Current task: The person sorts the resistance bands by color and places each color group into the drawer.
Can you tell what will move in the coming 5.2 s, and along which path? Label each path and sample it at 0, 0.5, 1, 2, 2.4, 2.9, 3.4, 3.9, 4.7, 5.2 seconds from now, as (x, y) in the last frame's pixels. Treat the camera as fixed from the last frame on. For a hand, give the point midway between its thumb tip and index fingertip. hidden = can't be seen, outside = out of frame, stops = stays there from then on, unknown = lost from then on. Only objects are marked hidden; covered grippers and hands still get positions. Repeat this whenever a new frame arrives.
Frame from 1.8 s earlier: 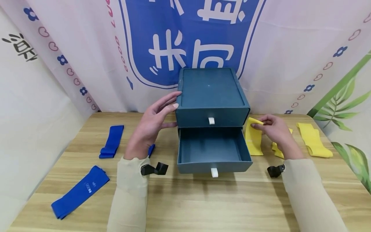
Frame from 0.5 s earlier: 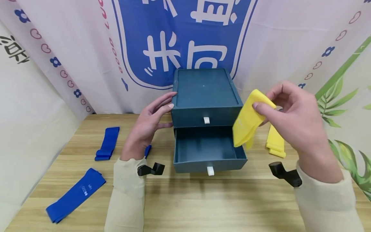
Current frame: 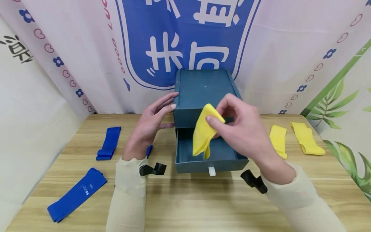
yellow resistance band: (205, 131) (190, 140) (202, 148) (213, 152) (219, 152) stops
yellow resistance band: (278, 140) (278, 140) (278, 140) (278, 140) (278, 140) (278, 140) (276, 140) (274, 139) (277, 141) (269, 135)
right hand: (207, 118) (191, 132) (207, 138) (226, 140) (262, 122) (278, 124) (275, 130) (274, 128) (275, 130) (272, 124)

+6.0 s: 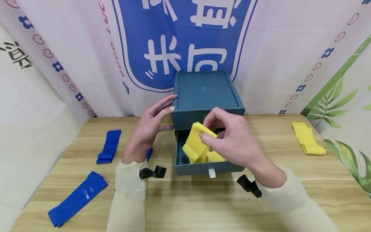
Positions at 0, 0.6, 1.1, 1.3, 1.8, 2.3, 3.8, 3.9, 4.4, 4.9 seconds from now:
yellow resistance band: (197, 142) (206, 149) (213, 147) stops
yellow resistance band: (307, 139) (307, 139) (307, 139) (307, 139) (307, 139) (308, 136) (208, 134) (200, 137) (188, 135) (186, 136)
right hand: (198, 131) (210, 137) (237, 130) (275, 123) (315, 146) (311, 146) (213, 119) (203, 123) (190, 126) (188, 128)

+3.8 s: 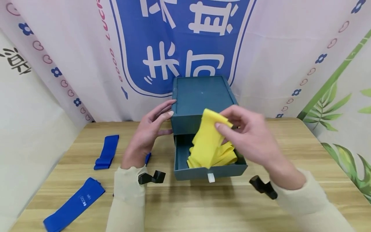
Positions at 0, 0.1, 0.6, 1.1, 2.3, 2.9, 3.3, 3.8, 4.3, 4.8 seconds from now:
yellow resistance band: (207, 139) (199, 141) (187, 139) (186, 141) (208, 152) (212, 153) stops
teal drawer with white tab: (210, 162) (210, 162) (210, 162) (210, 162) (210, 162) (210, 162) (210, 162) (210, 162) (210, 159) (207, 149)
right hand: (211, 123) (202, 127) (189, 130) (187, 133) (218, 144) (224, 144) (226, 143) (225, 162) (205, 181) (200, 162)

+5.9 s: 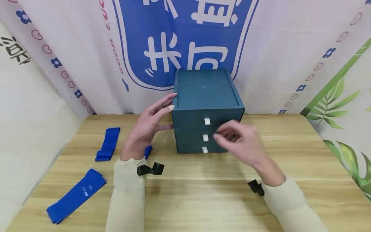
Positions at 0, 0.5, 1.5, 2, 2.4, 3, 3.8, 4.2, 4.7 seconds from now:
teal drawer with white tab: (203, 148) (203, 148) (203, 148) (206, 147) (205, 147) (205, 156) (206, 163) stops
left hand: (169, 99) (168, 100) (200, 152) (202, 153) (199, 151) (202, 167) (201, 183) (201, 184) (194, 194)
right hand: (213, 133) (231, 96) (229, 100) stops

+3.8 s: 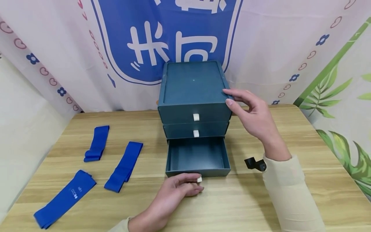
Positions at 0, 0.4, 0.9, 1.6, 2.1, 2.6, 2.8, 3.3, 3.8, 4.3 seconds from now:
blue resistance band: (124, 166) (124, 166) (124, 166) (124, 166) (126, 166) (125, 166) (126, 165) (134, 150) (152, 138) (192, 139)
left hand: (194, 179) (193, 180) (187, 191) (132, 140) (131, 142) (131, 146) (129, 144) (128, 132) (140, 121) (178, 125)

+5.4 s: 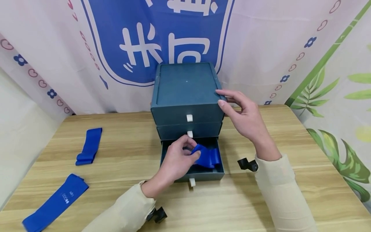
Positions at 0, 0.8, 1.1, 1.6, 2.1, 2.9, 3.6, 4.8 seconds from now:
blue resistance band: (206, 157) (198, 160) (196, 161) (196, 161) (190, 161) stops
left hand: (193, 150) (180, 151) (177, 150) (174, 150) (167, 153) (82, 148) (85, 156) (87, 127)

